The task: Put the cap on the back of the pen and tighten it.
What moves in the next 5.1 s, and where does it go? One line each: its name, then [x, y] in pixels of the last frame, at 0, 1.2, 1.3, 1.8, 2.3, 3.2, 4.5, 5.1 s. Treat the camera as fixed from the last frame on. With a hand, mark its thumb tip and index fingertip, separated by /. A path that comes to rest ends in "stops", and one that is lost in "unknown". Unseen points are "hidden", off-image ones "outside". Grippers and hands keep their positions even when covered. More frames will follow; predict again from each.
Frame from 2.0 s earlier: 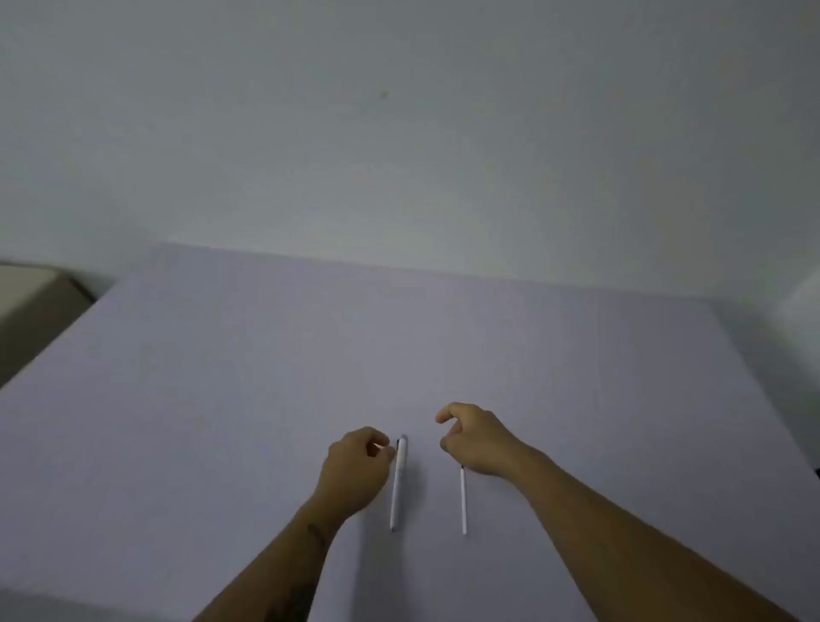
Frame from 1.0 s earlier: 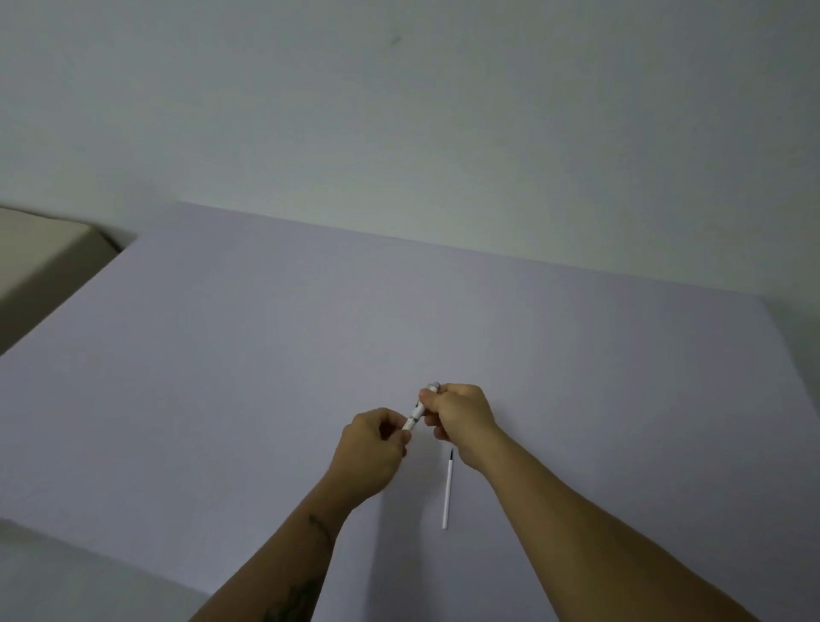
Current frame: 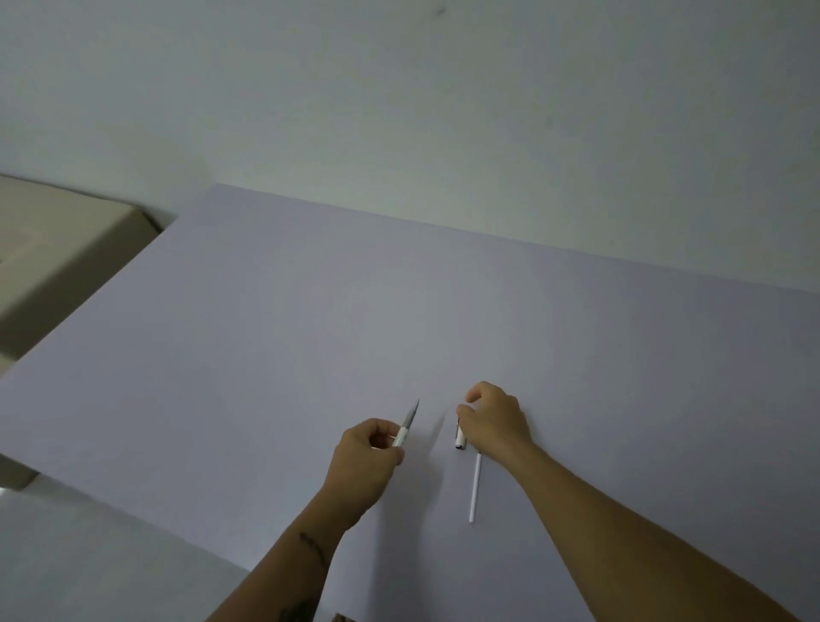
white pen barrel: [398, 441] [350, 409] [358, 407] [365, 408] [349, 403] [350, 407] [350, 418] [343, 442]
silver pen tip section: [411, 414] [389, 400] [396, 398] [399, 401] [389, 395] stops
left hand: [397, 457]/[405, 442] [377, 406]/[378, 405] [378, 397]/[384, 402] [374, 392]/[383, 410] [362, 388]/[369, 406] [366, 392]/[370, 409] [373, 418]/[375, 416] [374, 420]/[382, 418]
right hand: [466, 408]/[467, 408] [402, 386]/[393, 392] [406, 386]/[399, 388] [402, 390]/[397, 393] [392, 391]/[385, 377] [407, 402]/[392, 389] [393, 392]/[382, 394] [401, 389]/[387, 387]

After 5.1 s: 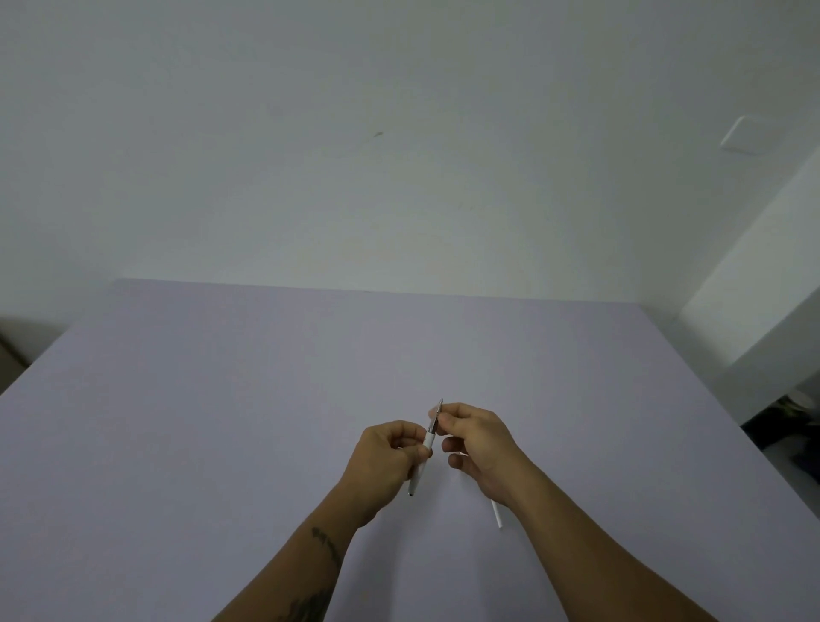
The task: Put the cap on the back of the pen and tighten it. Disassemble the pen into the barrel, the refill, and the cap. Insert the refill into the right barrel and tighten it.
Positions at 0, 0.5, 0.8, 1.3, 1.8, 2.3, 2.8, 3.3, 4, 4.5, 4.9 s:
white pen barrel: [420, 467] [421, 467] [415, 463] [410, 466] [403, 444] [393, 460] [414, 465] [430, 464] [426, 480] [418, 472] [419, 470]
silver pen tip section: [436, 419] [440, 422] [435, 419] [436, 415] [462, 428] [453, 457] [445, 485] stops
clear refill with black ink: hidden hidden hidden [422, 424] [414, 409] [414, 418] [434, 424] [517, 423] [518, 454] [518, 479] [518, 479]
white pen refill: [496, 513] [496, 513] [496, 513] [496, 513] [496, 513] [496, 513] [496, 513] [496, 513] [492, 491] [476, 448] [439, 426]
left hand: [424, 448]/[431, 444] [422, 452]/[437, 447] [416, 446]/[432, 445] [409, 451]/[428, 450] [401, 443]/[405, 440] [391, 460]/[395, 459] [411, 469]/[416, 467] [429, 467]/[432, 466] [423, 482]/[428, 483] [414, 477]/[419, 476] [416, 475]/[423, 471]
right hand: [439, 415]/[426, 418] [447, 419]/[429, 419] [436, 416]/[428, 417] [444, 412]/[428, 407] [467, 419]/[462, 424] [444, 475]/[443, 476] [432, 449]/[424, 450] [503, 422]/[504, 437] [497, 470]/[503, 476] [478, 447]/[491, 457] [445, 419]/[444, 433]

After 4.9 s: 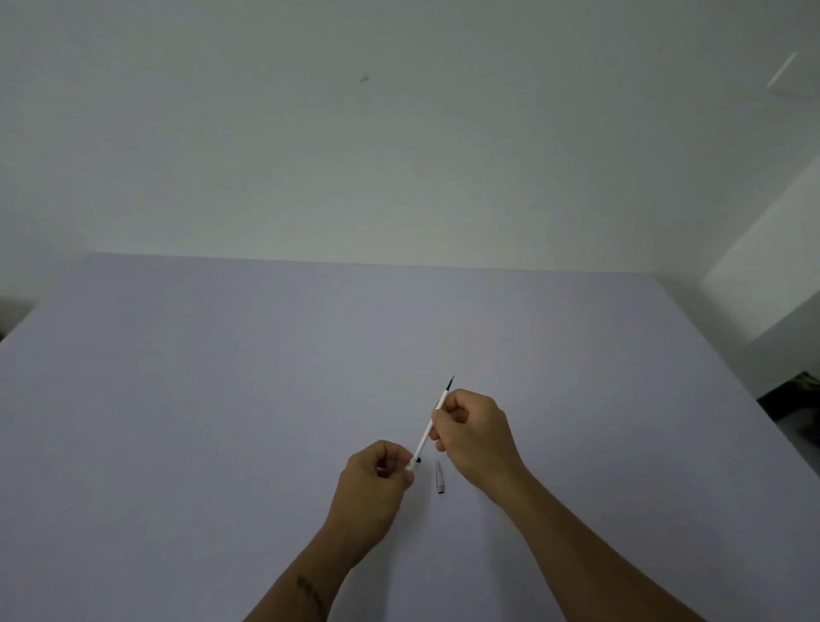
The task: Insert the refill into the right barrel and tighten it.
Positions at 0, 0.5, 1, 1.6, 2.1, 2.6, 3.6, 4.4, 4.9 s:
white pen barrel: [411, 468] [392, 465] [376, 480] [387, 464] [386, 455] [382, 457] [381, 464] [390, 459] [388, 459]
silver pen tip section: [439, 478] [439, 478] [434, 467] [425, 406] [405, 435] [402, 446] [402, 457] [409, 450] [409, 450]
white pen refill: [433, 421] [400, 441] [378, 453] [402, 440] hidden hidden hidden hidden hidden
left hand: [407, 473]/[415, 469] [391, 470]/[397, 467] [371, 475]/[376, 477] [385, 466]/[390, 465] [385, 453]/[390, 450] [381, 455]/[388, 453] [378, 463]/[385, 462] [388, 458]/[394, 458] [384, 458]/[391, 457]
right hand: [440, 412]/[439, 427] [436, 446]/[427, 438] [435, 464]/[443, 473] [434, 397]/[424, 403] [417, 427]/[405, 432] [403, 421]/[413, 453] [406, 435]/[418, 466] [415, 444]/[413, 445] [409, 427]/[414, 458]

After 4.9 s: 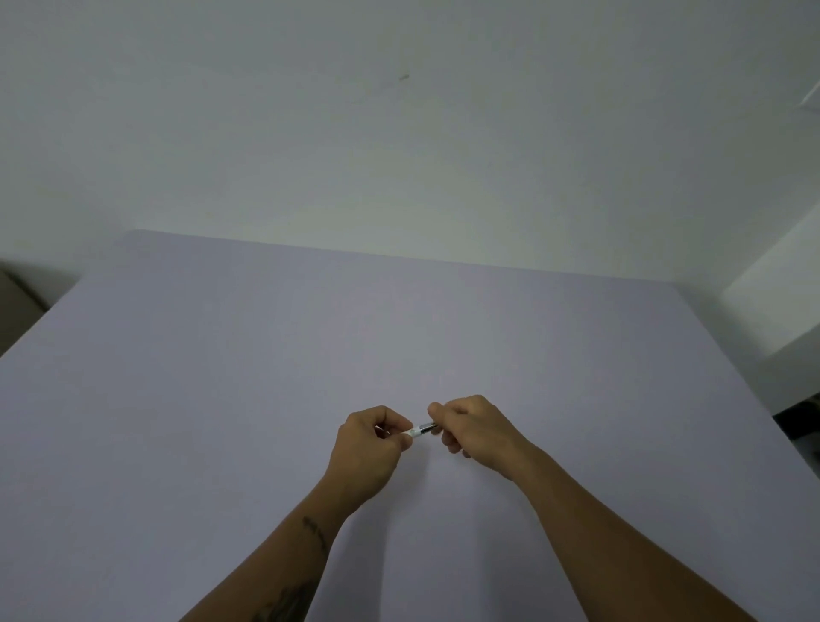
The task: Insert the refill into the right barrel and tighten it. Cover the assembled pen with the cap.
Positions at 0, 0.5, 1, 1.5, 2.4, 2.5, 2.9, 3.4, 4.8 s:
white pen barrel: [409, 433] [408, 433] [407, 430] [404, 429] [408, 433] [411, 432] [415, 429] [429, 462] [423, 463]
silver pen tip section: [429, 427] [426, 428] [424, 424] [419, 423] [423, 428] [428, 427] [432, 417] [439, 409] [426, 419]
left hand: [405, 433]/[412, 432] [404, 434]/[409, 433] [404, 430]/[410, 429] [400, 429]/[404, 427] [403, 434]/[408, 434] [407, 433]/[412, 430] [412, 427]/[419, 427] [432, 443]/[440, 442] [423, 461]/[426, 450]
right hand: [430, 405]/[433, 436] [424, 413]/[432, 441] [430, 423]/[429, 430] [422, 415]/[424, 427] [428, 416]/[435, 439] [429, 406]/[440, 440] [435, 413]/[429, 414] [432, 408]/[433, 417] [480, 424]/[484, 430]

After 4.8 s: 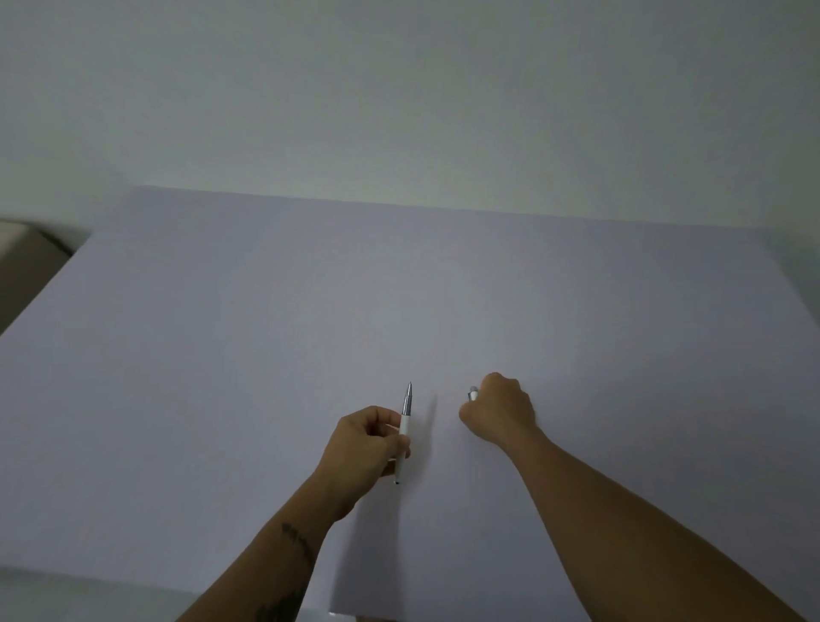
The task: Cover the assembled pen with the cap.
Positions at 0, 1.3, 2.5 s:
white pen barrel: [401, 448] [415, 403] [469, 481]
white pen cap with clip: [474, 395] [437, 361] [467, 420]
left hand: [401, 445]/[405, 434] [416, 409]/[415, 399] [372, 433]/[362, 390]
right hand: [478, 402]/[482, 409] [428, 372]/[425, 372] [469, 431]/[469, 425]

